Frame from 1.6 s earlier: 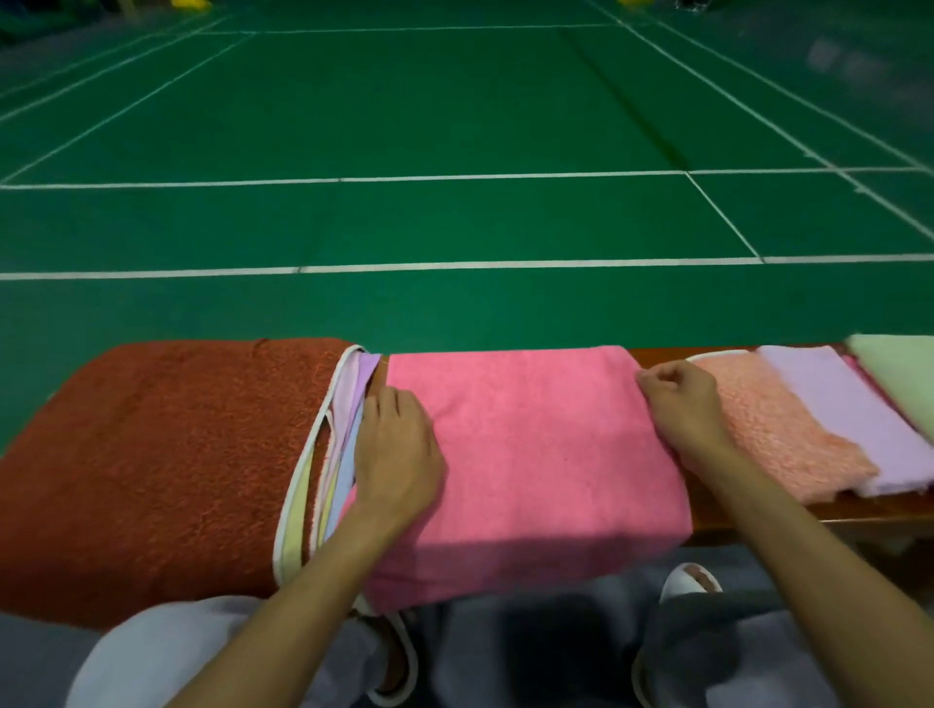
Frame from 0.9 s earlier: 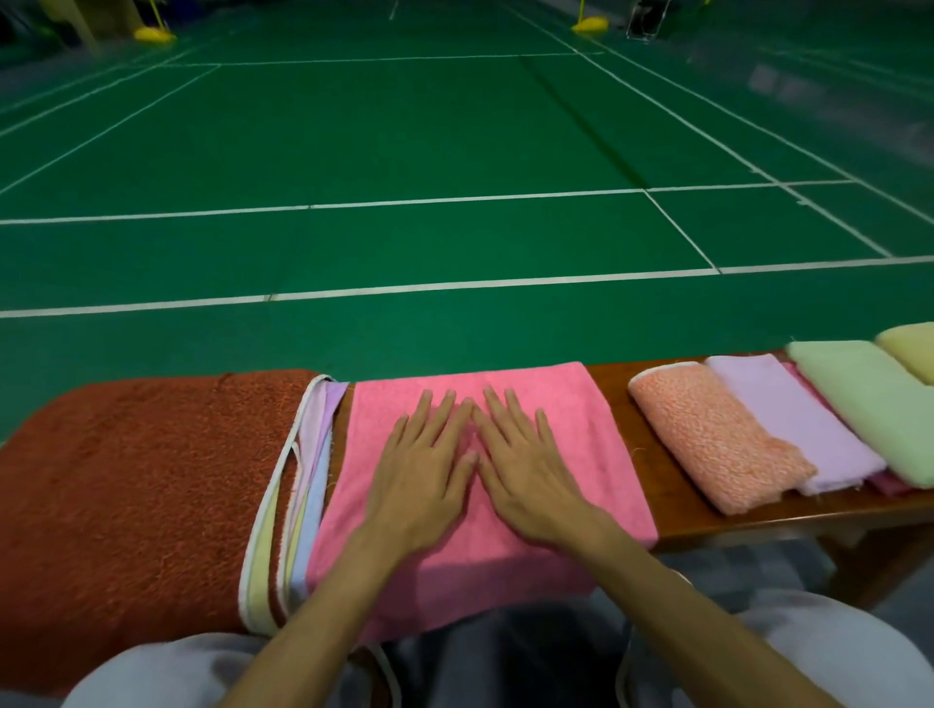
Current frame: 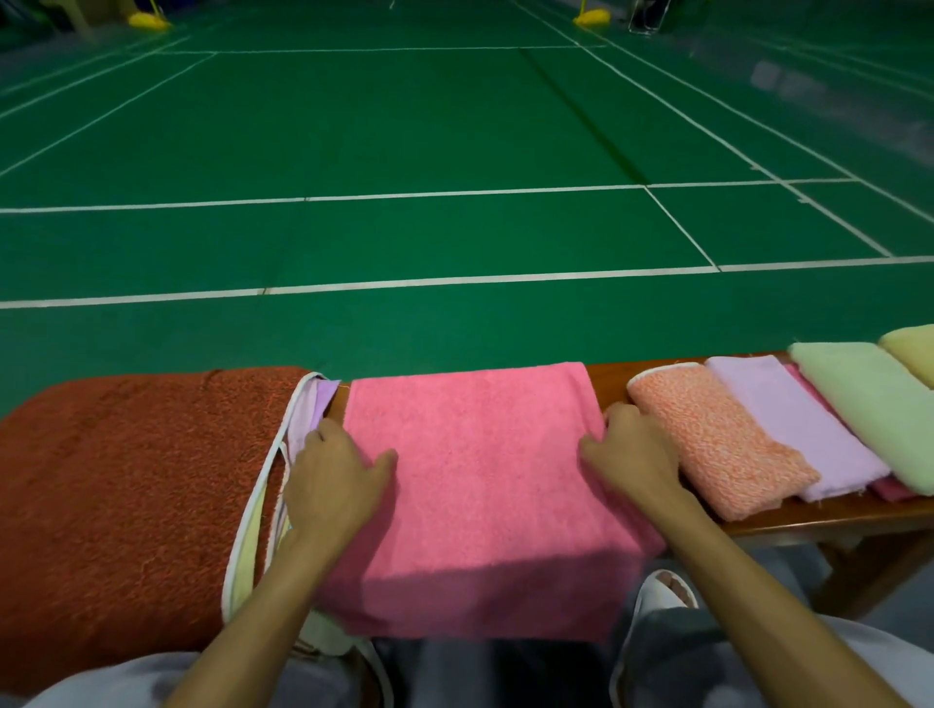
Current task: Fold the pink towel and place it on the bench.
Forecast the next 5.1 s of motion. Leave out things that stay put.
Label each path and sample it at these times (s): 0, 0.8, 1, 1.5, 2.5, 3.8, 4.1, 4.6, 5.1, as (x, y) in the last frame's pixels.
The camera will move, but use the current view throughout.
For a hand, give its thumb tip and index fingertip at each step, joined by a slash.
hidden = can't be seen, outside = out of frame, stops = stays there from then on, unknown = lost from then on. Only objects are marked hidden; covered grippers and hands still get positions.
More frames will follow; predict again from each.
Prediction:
pink towel: (482, 493) (472, 492) (470, 490) (463, 494) (489, 438) (474, 474) stops
left hand: (390, 449)/(345, 445) (348, 457)/(355, 421) (345, 453)/(350, 430) (345, 444)/(345, 421) (327, 324)/(320, 326) (418, 422)/(411, 403) (460, 456)/(445, 405) (391, 441)/(356, 406) (360, 439)/(340, 446)
right hand: (586, 436)/(605, 436) (603, 444)/(587, 415) (609, 420)/(596, 401) (575, 457)/(565, 422) (622, 306)/(608, 289) (551, 421)/(547, 406) (476, 465)/(471, 411) (576, 423)/(602, 389) (590, 424)/(607, 432)

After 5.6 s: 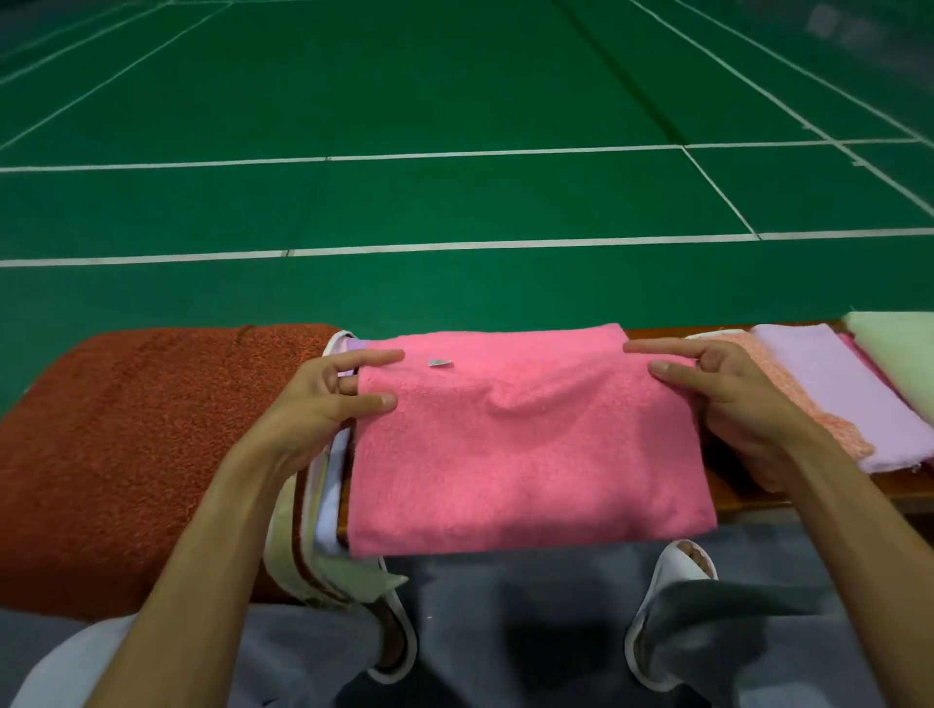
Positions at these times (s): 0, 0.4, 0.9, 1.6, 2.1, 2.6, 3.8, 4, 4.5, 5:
pink towel: (522, 438) (528, 444) (539, 330) (529, 420) (529, 420) (529, 420) (535, 418) (509, 426) (497, 427) (497, 427)
left hand: (395, 404)/(403, 358) (379, 402)/(380, 388) (369, 309)/(361, 289) (389, 421)/(403, 412) (531, 412)/(525, 356) (458, 405)/(435, 357) (477, 313)/(522, 330) (495, 380)/(486, 356) (438, 384)/(411, 345) (483, 414)/(456, 362)
right hand: (647, 371)/(625, 349) (666, 389)/(650, 362) (723, 301)/(707, 264) (728, 404)/(693, 393) (530, 425)/(522, 365) (604, 392)/(626, 350) (539, 372)/(544, 311) (495, 366)/(505, 324) (534, 358)/(537, 322) (531, 402)/(533, 352)

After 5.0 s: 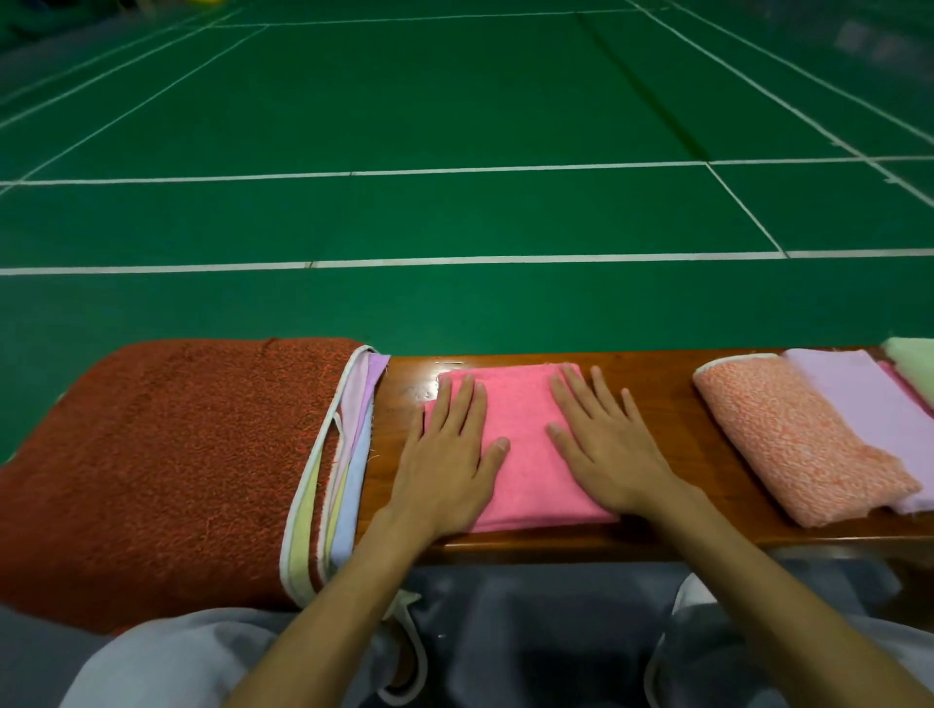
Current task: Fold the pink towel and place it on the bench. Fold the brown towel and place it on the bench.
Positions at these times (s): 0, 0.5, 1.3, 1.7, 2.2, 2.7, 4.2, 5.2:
pink towel: (518, 445) (518, 445) (532, 431) (530, 436) (527, 437) (527, 437) (771, 375) (905, 398)
left hand: (503, 434)/(476, 380) (504, 566)/(496, 443) (471, 400)/(474, 421) (467, 401)/(437, 389) (525, 440)/(519, 393) (489, 433)/(484, 392) (690, 333)/(721, 328) (900, 423)/(899, 388)
right hand: (552, 423)/(555, 371) (568, 568)/(555, 440) (585, 390)/(590, 399) (594, 371)/(611, 385) (532, 443)/(532, 397) (582, 436)/(579, 391) (826, 381)/(810, 360) (921, 428)/outside

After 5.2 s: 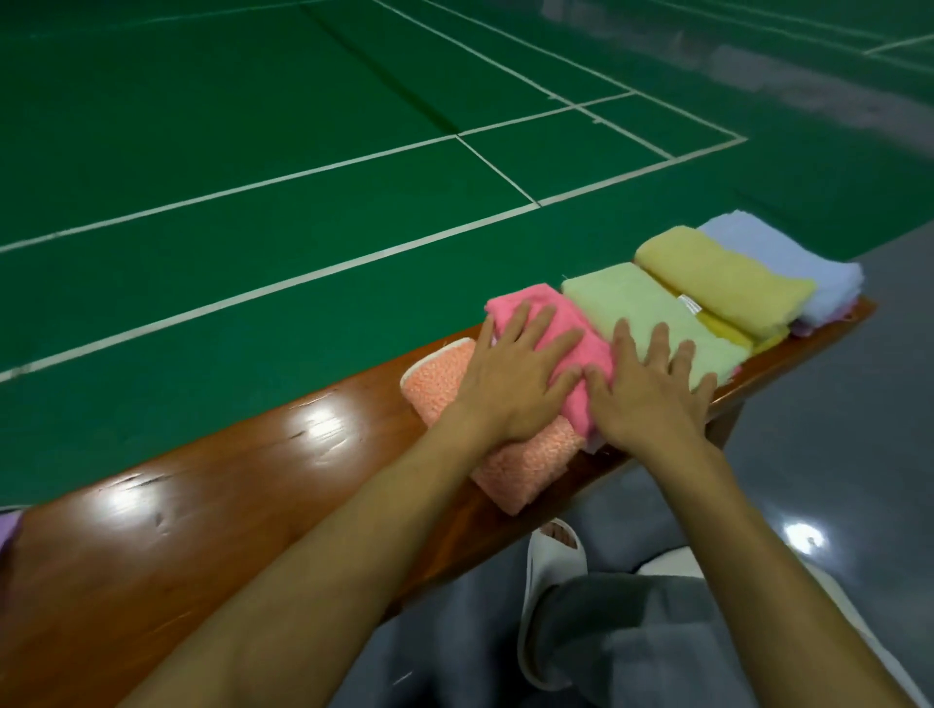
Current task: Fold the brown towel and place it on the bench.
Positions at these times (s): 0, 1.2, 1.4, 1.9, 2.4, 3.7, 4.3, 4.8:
pink towel: (558, 347) outside stops
brown towel with white trim: outside outside outside outside (137, 651) (222, 592) (215, 599) (195, 606)
left hand: (575, 365)/(574, 327) outside outside outside outside (82, 600)/(63, 533) outside outside
right hand: (591, 362)/(630, 320) outside outside outside (284, 418)/(268, 432) (308, 493)/(330, 417) (345, 458)/(357, 469) (369, 479)/(330, 450)

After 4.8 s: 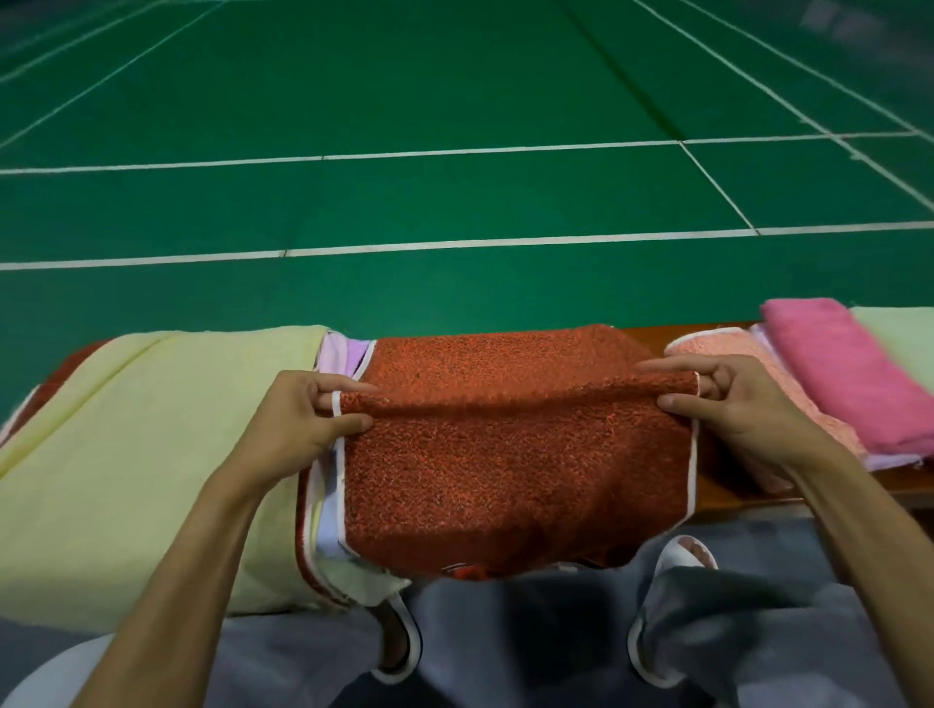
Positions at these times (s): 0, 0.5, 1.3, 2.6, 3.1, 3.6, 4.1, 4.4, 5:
brown towel with white trim: (514, 445) (513, 446) (530, 251) (509, 443) (509, 443) (510, 444) (521, 439) (514, 437) (512, 414)
left hand: (370, 425)/(383, 394) (370, 406)/(364, 398) (338, 292)/(320, 280) (496, 426)/(485, 375) (420, 412)/(392, 372) (395, 409)/(373, 427) (380, 418)/(384, 370) (372, 407)/(376, 361) (372, 373)/(355, 368)
right hand: (660, 408)/(637, 374) (658, 388)/(638, 381) (717, 259)/(721, 222) (514, 449)/(513, 390) (612, 396)/(624, 370) (617, 389)/(640, 392) (625, 383)/(615, 333) (632, 387)/(620, 339) (659, 370)/(648, 363)

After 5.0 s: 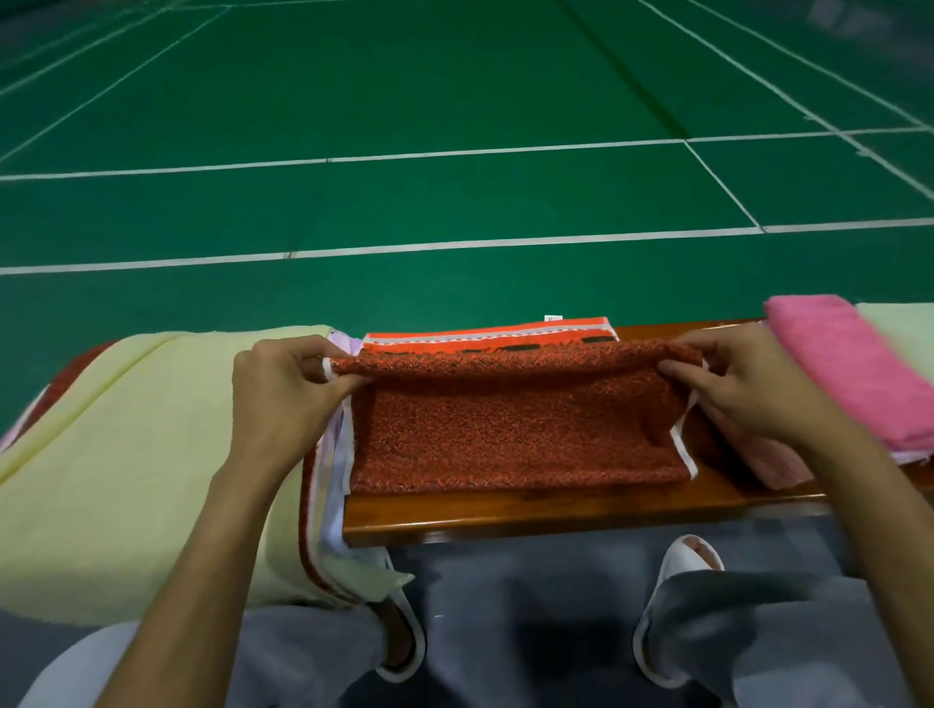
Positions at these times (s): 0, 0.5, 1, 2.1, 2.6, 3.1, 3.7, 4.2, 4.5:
brown towel with white trim: (514, 412) (507, 284) (516, 409) (516, 403) (512, 408) (568, 400) (484, 416) (462, 420) (463, 425)
left hand: (374, 371)/(357, 366) (354, 334)/(329, 333) (350, 461)/(366, 454) (440, 387)/(424, 345) (527, 413)/(516, 362) (559, 369)/(549, 345) (473, 392)/(492, 364) (413, 391)/(417, 364) (457, 365)/(431, 310)
right hand: (661, 367)/(649, 360) (669, 292)/(669, 255) (690, 433)/(641, 420) (600, 375)/(615, 338) (605, 385)/(626, 379) (650, 353)/(656, 281) (477, 375)/(488, 289) (494, 384)/(494, 316) (475, 377)/(465, 318)

